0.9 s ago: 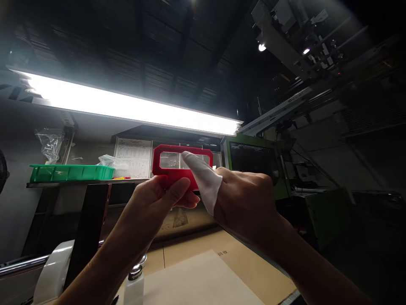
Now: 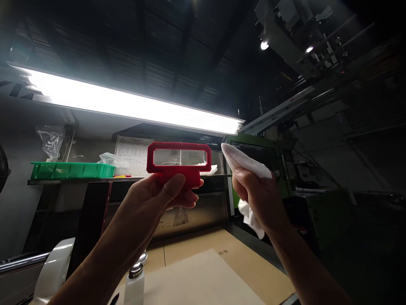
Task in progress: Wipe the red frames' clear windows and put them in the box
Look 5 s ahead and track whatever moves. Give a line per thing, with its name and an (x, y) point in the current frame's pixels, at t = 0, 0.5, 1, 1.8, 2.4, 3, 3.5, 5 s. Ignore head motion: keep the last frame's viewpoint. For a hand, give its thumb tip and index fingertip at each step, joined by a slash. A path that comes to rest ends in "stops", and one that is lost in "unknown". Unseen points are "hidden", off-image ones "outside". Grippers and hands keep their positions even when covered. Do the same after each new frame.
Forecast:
red frame with clear window: (180, 164) (183, 165) (183, 166) (187, 169) (182, 170) (177, 170) (176, 173) (186, 182)
white wiping cloth: (249, 174) (225, 212) (225, 215) (224, 221) (220, 220) (239, 187) (231, 198) (197, 183)
left hand: (188, 174)/(194, 180) (190, 179)/(196, 185) (192, 179)/(196, 188) (193, 181)/(198, 190) (190, 181)/(195, 191) (186, 179)/(192, 186) (186, 183)/(190, 189) (198, 195)/(202, 202)
right hand: (232, 173)/(218, 172) (216, 179)/(205, 180) (222, 177)/(223, 188) (226, 180)/(237, 199) (221, 182)/(214, 186) (219, 188)/(215, 190) (219, 198)/(220, 205) (207, 178)/(213, 189)

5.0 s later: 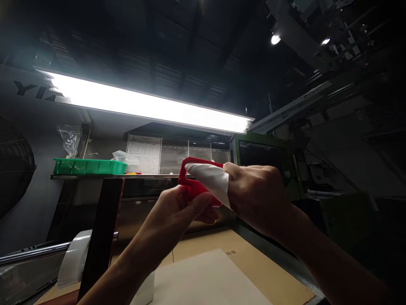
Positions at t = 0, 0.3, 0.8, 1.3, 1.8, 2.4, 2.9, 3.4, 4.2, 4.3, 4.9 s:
red frame with clear window: (201, 179) (201, 179) (95, 278) outside outside outside outside outside outside outside outside
white wiping cloth: (213, 180) (245, 169) outside outside outside outside outside outside outside outside (128, 275)
slim metal utility knife: hidden hidden outside outside outside outside outside outside outside outside (110, 275)
small roll of clear protective film: (75, 258) (75, 258) (75, 258) (75, 258) (44, 266) (63, 264) (78, 258) stops
left hand: (214, 192)/(218, 199) (208, 193)/(210, 196) unknown
right hand: (223, 175)/(228, 187) (237, 170)/(226, 168) outside (87, 294)/(89, 303) (71, 294)/(78, 298) outside outside outside outside outside (122, 274)/(119, 276)

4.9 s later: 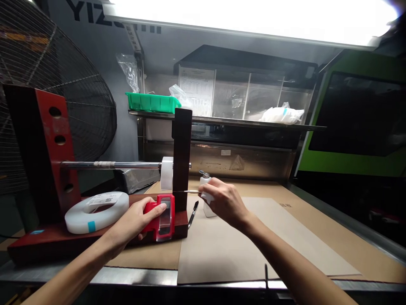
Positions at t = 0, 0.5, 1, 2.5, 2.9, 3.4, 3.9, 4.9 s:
red frame with clear window: (162, 219) (161, 219) (157, 226) (161, 233) (169, 241) (167, 242) (168, 245) (162, 222)
white wiping cloth: (207, 196) (190, 199) (210, 207) (217, 216) (197, 209) (189, 213) (196, 210) (184, 227)
slim metal utility knife: (197, 192) (178, 192) (208, 195) (231, 230) stops
left hand: (170, 203)/(156, 215) (169, 203)/(156, 214) (165, 209)/(150, 222) (170, 208)/(154, 227) (182, 224)/(163, 235) (180, 226)/(162, 236) (178, 223)/(160, 239) (154, 204)/(154, 207)
right hand: (202, 194)/(199, 194) (190, 191)/(186, 195) (212, 201)/(207, 204) (207, 216)/(206, 218) (177, 217)/(183, 215) (176, 219)/(178, 218) (176, 218)/(183, 211) (171, 231)/(170, 231)

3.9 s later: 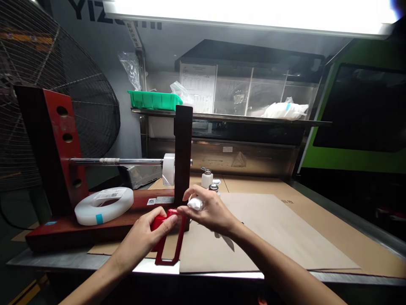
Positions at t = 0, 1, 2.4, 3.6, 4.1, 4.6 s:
red frame with clear window: (169, 236) (164, 215) (159, 201) (165, 205) stops
white wiping cloth: (196, 204) (185, 220) (192, 231) (199, 257) (208, 242) (207, 248)
left hand: (178, 215)/(162, 230) (156, 198)/(156, 201) (151, 191)/(154, 190) (169, 197)/(158, 194) (169, 198)/(157, 194) (159, 193)/(156, 197)
right hand: (177, 212)/(183, 205) (172, 224)/(172, 223) (172, 199)/(177, 201) (171, 225)/(179, 226) (181, 215)/(182, 215) (171, 232)/(164, 229)

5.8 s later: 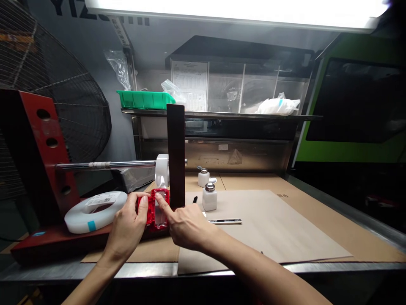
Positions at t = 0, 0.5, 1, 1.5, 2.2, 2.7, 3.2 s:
red frame with clear window: (157, 209) (158, 210) (153, 210) (154, 210) (152, 213) (149, 219) (148, 234)
white wiping cloth: hidden hidden hidden (218, 202) (213, 207) (210, 211) (214, 227)
slim metal utility knife: (224, 221) (224, 221) (215, 222) (205, 197) (171, 189) (201, 209) (241, 222)
left hand: (149, 196)/(150, 198) (150, 195)/(151, 197) (159, 192)/(148, 199) (160, 192)/(148, 200) (157, 195)/(147, 203) (157, 198)/(147, 209) (165, 223)/(174, 218)
right hand: (174, 225)/(160, 194) (176, 222)/(168, 193) (221, 221)/(221, 222) (211, 203)/(206, 199) (185, 189)/(178, 192) (210, 211)/(205, 211) (202, 224)/(192, 216)

